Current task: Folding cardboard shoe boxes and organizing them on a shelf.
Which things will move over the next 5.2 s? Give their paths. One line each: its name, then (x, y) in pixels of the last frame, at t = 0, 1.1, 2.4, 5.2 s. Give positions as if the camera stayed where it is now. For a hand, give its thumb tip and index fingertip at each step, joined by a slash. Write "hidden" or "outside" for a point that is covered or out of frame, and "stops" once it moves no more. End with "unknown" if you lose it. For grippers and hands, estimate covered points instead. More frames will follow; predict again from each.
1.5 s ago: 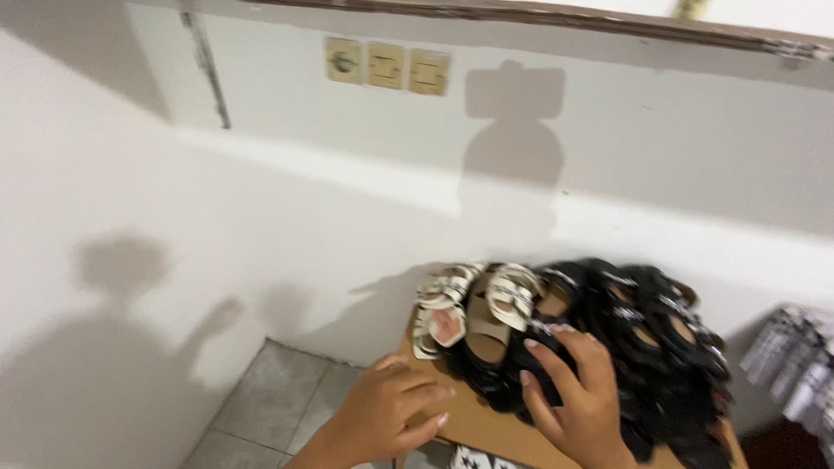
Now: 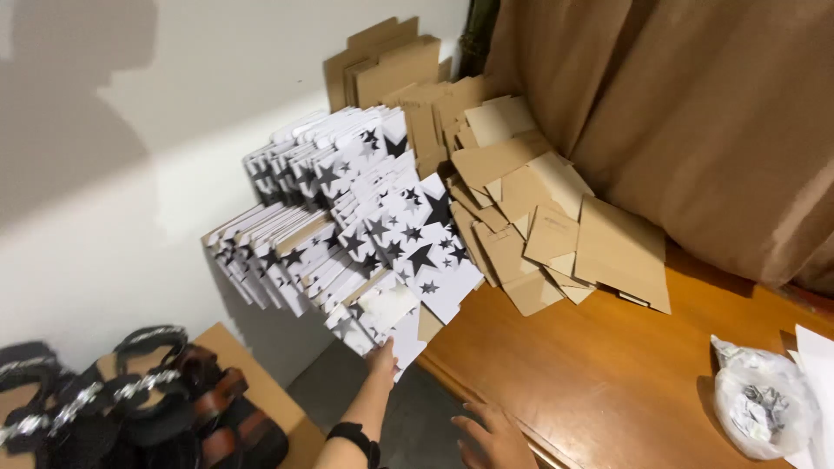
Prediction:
white star-patterned cardboard shoe box: (388, 317) (544, 309) (552, 320) (510, 359)
left hand: (393, 337)/(393, 343) (416, 293)/(432, 299) (476, 245)/(469, 262) (462, 298)/(474, 289)

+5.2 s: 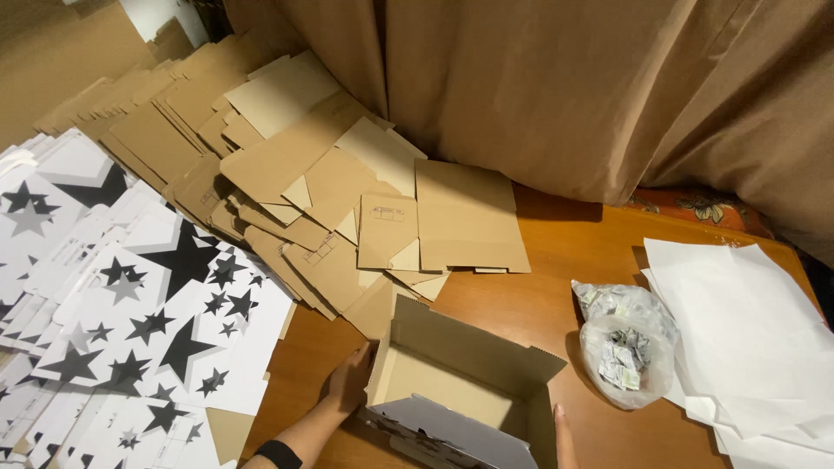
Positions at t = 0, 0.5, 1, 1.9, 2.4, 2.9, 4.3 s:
left hand: (369, 376)/(373, 353) (372, 354)/(373, 345) (398, 390)/(395, 353) (406, 418)/(392, 336) (391, 388)/(382, 340) (390, 399)/(383, 340) (392, 397)/(402, 359)
right hand: (559, 415)/(537, 403) (548, 417)/(547, 388) (590, 417)/(558, 393) (571, 429)/(566, 416) (578, 399)/(584, 366) (550, 389)/(576, 327) (590, 405)/(591, 365)

